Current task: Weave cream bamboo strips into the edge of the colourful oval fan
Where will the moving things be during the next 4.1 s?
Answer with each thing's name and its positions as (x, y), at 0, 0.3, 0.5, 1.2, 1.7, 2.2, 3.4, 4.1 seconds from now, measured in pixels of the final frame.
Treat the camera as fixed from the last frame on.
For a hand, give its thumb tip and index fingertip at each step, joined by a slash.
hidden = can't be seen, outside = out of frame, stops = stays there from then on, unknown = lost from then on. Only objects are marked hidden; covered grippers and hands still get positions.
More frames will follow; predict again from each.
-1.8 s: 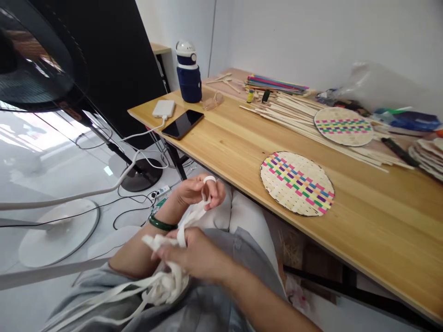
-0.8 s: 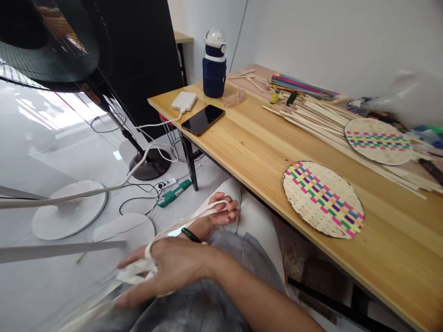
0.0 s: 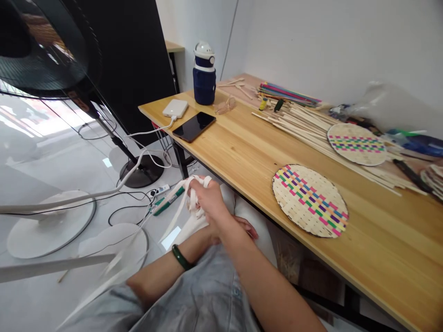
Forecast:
cream flat strip bundle: (195, 198) (198, 197) (201, 189) (273, 197) (434, 197) (378, 103) (284, 135) (275, 141)
right hand: (189, 181)/(190, 185) (196, 180)/(198, 183) (204, 174)/(205, 178) (290, 170)/(286, 179) outside (435, 50)/outside (404, 107)/(403, 103) (411, 138)/(410, 135)

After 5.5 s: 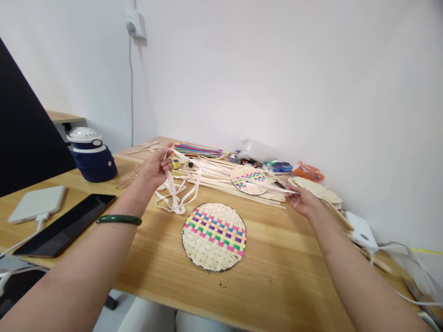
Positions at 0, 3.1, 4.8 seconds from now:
cream flat strip bundle: (176, 187) (168, 192) (173, 189)
left hand: (172, 146)/(176, 148) (202, 181)/(201, 186) (142, 136)/(144, 138)
right hand: (287, 180)/(284, 181) (220, 202)/(222, 183) (327, 157)/(319, 155)

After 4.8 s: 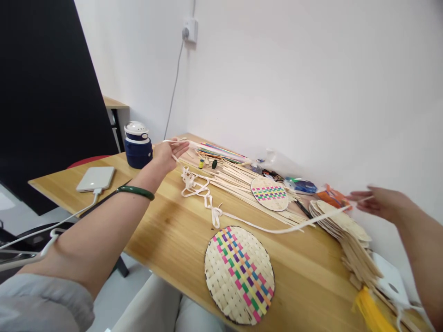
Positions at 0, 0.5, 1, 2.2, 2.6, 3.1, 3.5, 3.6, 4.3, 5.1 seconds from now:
cream flat strip bundle: (199, 189) (206, 197) (203, 189) (194, 186) (190, 183) (186, 183) (189, 185) (187, 184) (189, 189) (189, 195)
left hand: (182, 137)/(182, 138) (246, 191)/(256, 165) (196, 149)/(196, 149) (190, 188)/(190, 184) (204, 201)/(206, 193) (222, 198)/(232, 185) (237, 202)/(243, 203) (227, 195)/(233, 192) (193, 212)/(202, 202) (226, 277)/(219, 286)
right hand: (364, 192)/(355, 188) (264, 176)/(262, 179) (308, 193)/(307, 197) (270, 217)/(270, 220) (280, 195)/(280, 199) (257, 199)/(259, 199) (250, 211)/(249, 210) (255, 216)/(255, 218) (246, 249)/(246, 251) (230, 267)/(227, 271)

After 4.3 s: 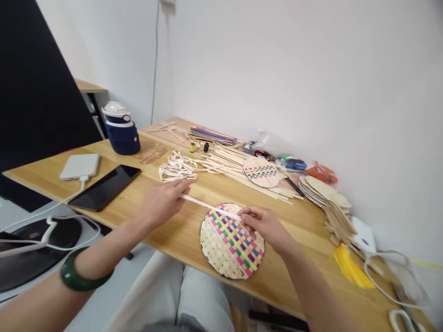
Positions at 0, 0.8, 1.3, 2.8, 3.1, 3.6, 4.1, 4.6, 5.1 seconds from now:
cream flat strip bundle: (179, 168) (178, 173) (178, 175) (183, 177) (184, 178) (191, 186) (199, 190) (204, 193) (206, 194)
white-handled scissors: (407, 320) (407, 320) (407, 320) outside outside outside outside outside outside
left hand: (185, 190)/(194, 181) (219, 242)/(214, 251) (220, 246)/(212, 257) (245, 268)/(233, 278) (252, 270)/(239, 281) (259, 285)/(247, 299) (279, 297)/(272, 302) (291, 307)/(278, 308) (296, 310)/(285, 311)
right hand: (238, 218)/(238, 221) (223, 234)/(221, 238) (220, 240)/(227, 252) outside outside outside/(258, 330) outside/(259, 328) outside/(263, 330) outside

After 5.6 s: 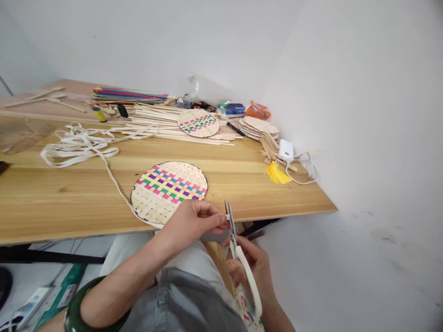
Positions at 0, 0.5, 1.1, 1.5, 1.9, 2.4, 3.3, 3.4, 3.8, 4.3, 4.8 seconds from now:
cream flat strip bundle: (80, 147) (79, 147) (79, 148) (77, 148) (71, 146) (64, 144) (38, 140) (36, 140) (36, 136) (40, 132) (74, 142)
white-handled scissors: (238, 254) (236, 255) (236, 255) (236, 251) (306, 247) (318, 209) (320, 197) stops
left hand: (232, 218)/(228, 225) (231, 217)/(227, 224) (229, 223)/(224, 230) (230, 222)/(226, 227) (222, 226)/(216, 232) (215, 235)/(210, 241) (198, 223)/(195, 230) (194, 222)/(190, 231) (180, 207)/(177, 218) outside (175, 152)/(176, 158)
right hand: (222, 259)/(222, 249) (220, 262)/(221, 251) (218, 261)/(219, 250) (218, 254)/(219, 252) (289, 234)/(295, 232) (319, 210)/(322, 212) (189, 214)/(187, 210) (185, 217)/(182, 216) (174, 206)/(171, 214) (196, 156)/(192, 157) (194, 153)/(191, 157)

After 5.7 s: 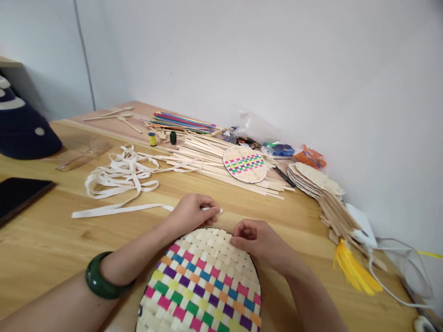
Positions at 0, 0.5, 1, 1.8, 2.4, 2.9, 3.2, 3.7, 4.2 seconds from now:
colourful woven oval fan: (202, 288) (205, 277) (205, 283) (207, 278) (213, 251) (209, 250) (210, 249) (211, 251) (212, 256)
left hand: (222, 209)/(218, 218) (226, 213)/(216, 225) (231, 226)/(221, 232) (219, 202)/(212, 214) (211, 188)/(207, 201) (209, 197)/(210, 199) (212, 197)/(216, 186) stops
right hand: (229, 242)/(236, 244) (223, 229)/(226, 208) (224, 226)/(223, 211) (229, 227)/(234, 237) (248, 208)/(247, 215) (248, 204)/(245, 217) (243, 212)/(238, 215) (246, 208)/(239, 199) (246, 214)/(241, 221)

